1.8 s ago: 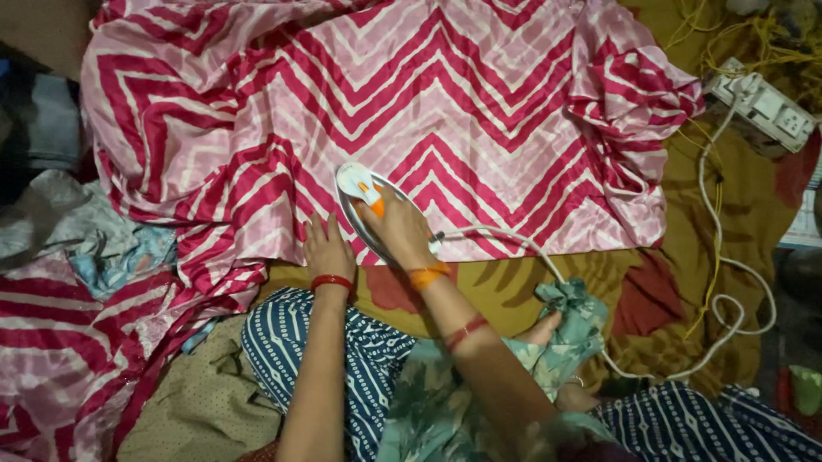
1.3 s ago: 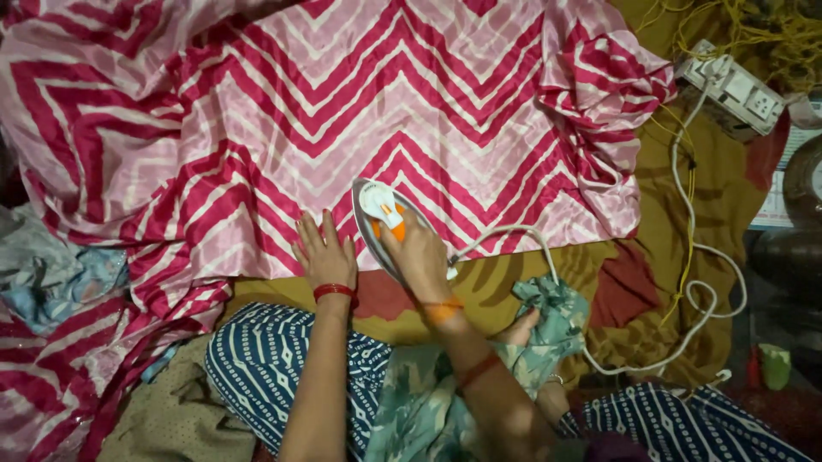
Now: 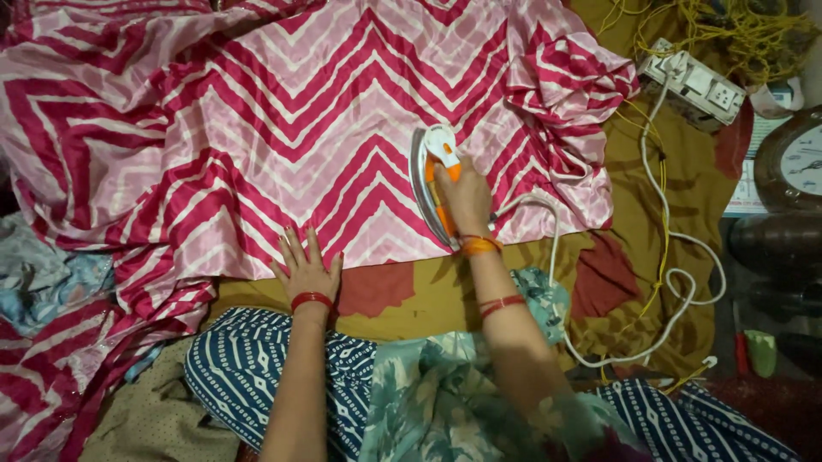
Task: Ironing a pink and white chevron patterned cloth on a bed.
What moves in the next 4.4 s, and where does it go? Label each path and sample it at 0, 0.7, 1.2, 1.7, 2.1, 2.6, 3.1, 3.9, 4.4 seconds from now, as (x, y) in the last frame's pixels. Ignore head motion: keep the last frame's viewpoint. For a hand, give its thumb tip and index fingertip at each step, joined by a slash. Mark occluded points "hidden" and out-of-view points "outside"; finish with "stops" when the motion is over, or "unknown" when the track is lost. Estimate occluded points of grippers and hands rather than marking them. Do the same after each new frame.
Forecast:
orange and white electric iron: (441, 182) (471, 171) (490, 210) (493, 169) (484, 214) (476, 172) (455, 216) (433, 225) (420, 202)
right hand: (437, 166)/(456, 162) (471, 154)/(492, 156) (489, 195)/(510, 192) (495, 152)/(517, 147) (481, 205)/(499, 195) (479, 165)/(492, 148) (443, 217)/(460, 194) (422, 232)/(434, 210) (403, 198)/(420, 185)

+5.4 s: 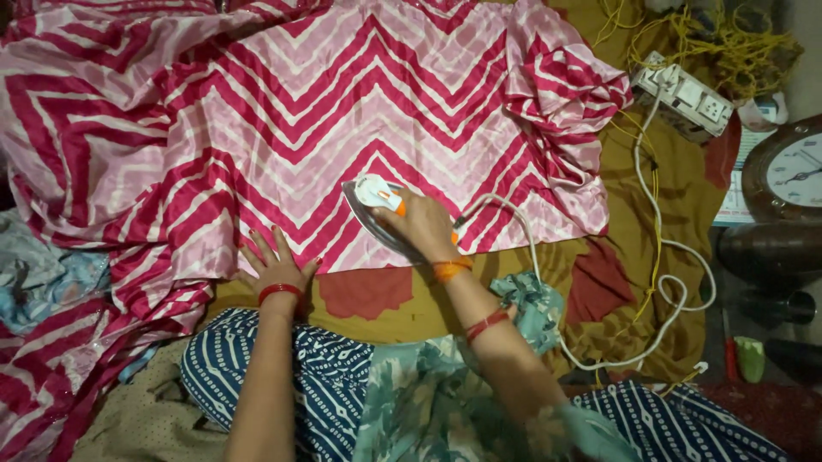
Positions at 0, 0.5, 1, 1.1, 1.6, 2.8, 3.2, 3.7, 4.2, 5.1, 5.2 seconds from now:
orange and white electric iron: (392, 216) (384, 223) (374, 231) (380, 245) (378, 237) (389, 260) (372, 230) (387, 256) (375, 226) (377, 224) (381, 232)
left hand: (320, 261)/(273, 226) (321, 261)/(278, 230) (316, 258)/(293, 233) (303, 253)/(288, 236) (312, 277)/(316, 271) (291, 254)/(298, 257) stops
right hand: (374, 212)/(394, 198) (366, 221)/(387, 200) (355, 230)/(376, 205) (361, 247)/(383, 225) (359, 233)/(386, 219) (373, 272)/(392, 253) (353, 230)/(369, 203) (371, 263)/(390, 242) (355, 225)/(378, 211) (358, 220)/(381, 199) (363, 230)/(382, 206)

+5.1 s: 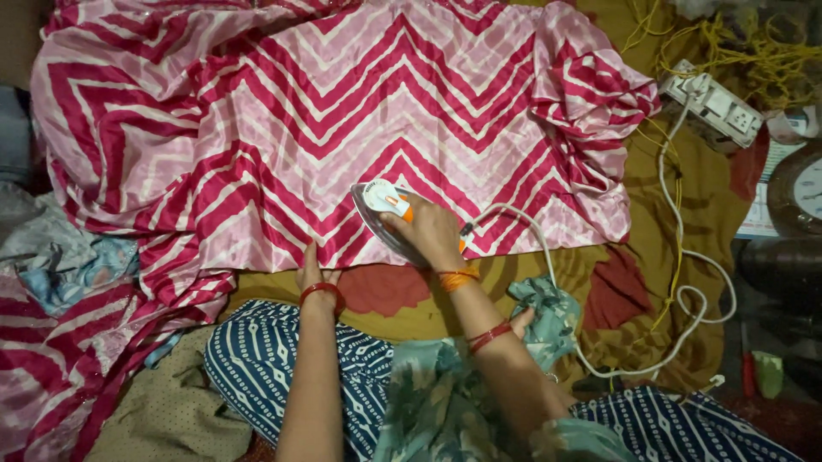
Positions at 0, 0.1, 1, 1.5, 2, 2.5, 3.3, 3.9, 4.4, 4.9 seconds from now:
orange and white electric iron: (398, 221) (403, 229) (407, 218) (417, 226) (423, 228) (425, 215) (441, 212) (462, 236) (460, 231) (454, 157)
left hand: (311, 242)/(314, 245) (313, 243)/(315, 247) (317, 242)/(320, 244) (317, 245)/(316, 244) (321, 243)/(318, 242) (318, 243)/(315, 245) (323, 246)/(319, 247) (321, 256)/(309, 250) (407, 207)/(401, 180) (395, 208)/(381, 153)
right hand: (380, 216)/(403, 196) (385, 227)/(404, 203) (391, 216)/(414, 199) (400, 226)/(421, 206) (407, 224)/(426, 203) (409, 211)/(432, 195) (426, 207)/(452, 200) (452, 226)/(470, 209) (456, 222)/(475, 209) (451, 142)/(470, 144)

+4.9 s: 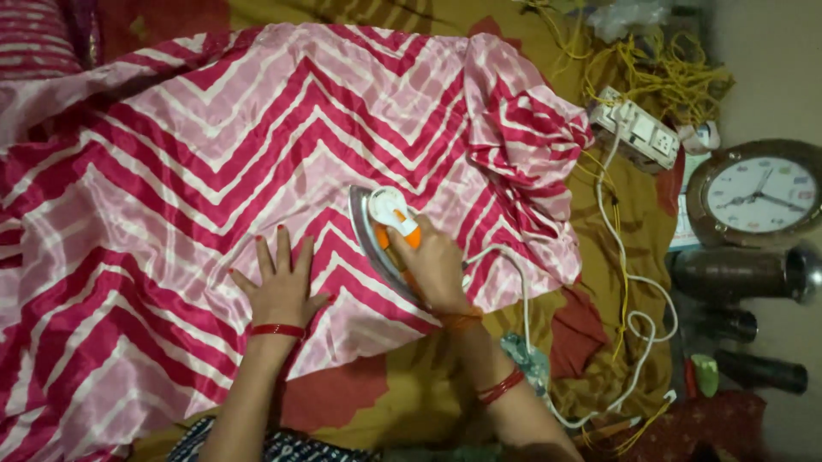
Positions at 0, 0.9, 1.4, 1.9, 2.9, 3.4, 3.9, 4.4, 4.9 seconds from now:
orange and white electric iron: (396, 244) (374, 175) (326, 155) (318, 143) (245, 134) (205, 170) (185, 205) (175, 226) (171, 242)
left hand: (333, 301)/(305, 237) (267, 272)/(242, 217) (276, 269)/(241, 216) (262, 273)/(235, 218) (254, 272)/(221, 213) (226, 265)/(176, 218) (159, 261)/(151, 235) (142, 269)/(136, 242) (127, 264)/(130, 253)
right hand: (390, 229)/(412, 223) (367, 155)/(389, 155) (315, 136)/(350, 137) (304, 118)/(336, 117) (222, 112)/(263, 99) (183, 160)/(217, 139) (161, 197)/(201, 169) (153, 226)/(195, 202) (149, 239)/(191, 208)

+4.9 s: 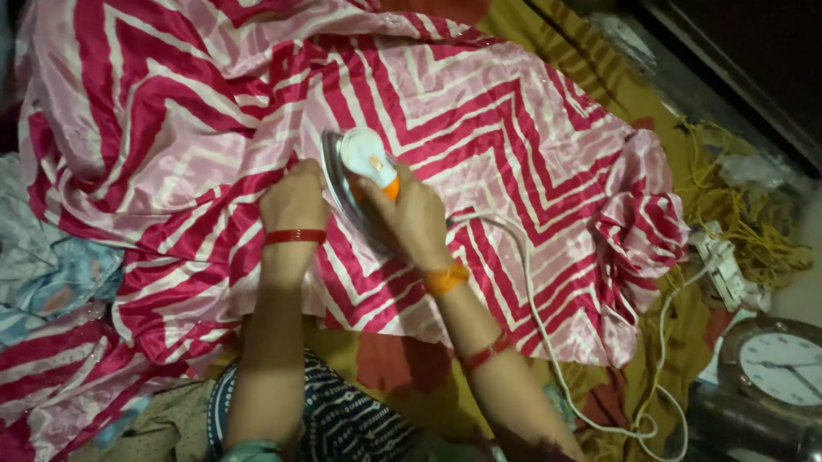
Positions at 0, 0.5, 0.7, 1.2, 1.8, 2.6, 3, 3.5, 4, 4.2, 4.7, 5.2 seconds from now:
orange and white electric iron: (371, 191) (369, 249) (363, 195) (395, 270) (428, 161) (478, 241) (515, 199) (515, 264) (553, 233) (541, 283) (580, 235) (563, 280)
left hand: (312, 188)/(317, 180) (318, 196)/(314, 178) (320, 192)/(309, 157) (352, 200)/(358, 158) (360, 218)/(371, 175) (413, 239)/(410, 190) (417, 241)/(413, 190) (414, 244)/(412, 194) (416, 243)/(414, 193) (416, 246)/(413, 195) (419, 244)/(416, 194) (410, 248)/(415, 194)
right hand: (364, 182)/(395, 170) (358, 250)/(382, 231) (355, 188)/(384, 172) (401, 265)/(410, 250) (439, 137)/(441, 145) (489, 229)/(494, 232) (532, 182)/(530, 194) (530, 256)/(536, 263) (571, 215)/(585, 217) (560, 271)/(570, 270) (600, 221)/(607, 226) (578, 276)/(586, 275)

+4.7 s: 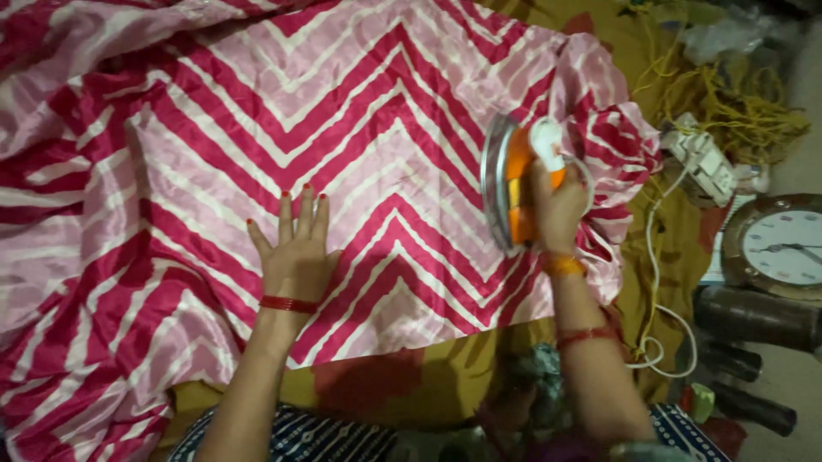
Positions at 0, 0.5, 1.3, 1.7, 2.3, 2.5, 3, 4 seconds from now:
orange and white electric iron: (523, 184) (518, 238) (540, 221) (511, 294) (408, 321) (399, 322) (437, 323) (395, 311)
left hand: (343, 251)/(321, 197) (336, 256)/(320, 197) (335, 256)/(320, 191) (310, 291)/(284, 221) (306, 279)/(290, 207) (306, 281)/(288, 206) (296, 267)/(282, 221) (277, 272)/(287, 215)
right hand: (539, 163)/(551, 164) (531, 231)/(542, 225) (552, 213)/(570, 195) (526, 315)/(523, 282) (404, 357)/(414, 332) (395, 354)/(404, 328) (445, 362)/(451, 332) (390, 344)/(409, 322)

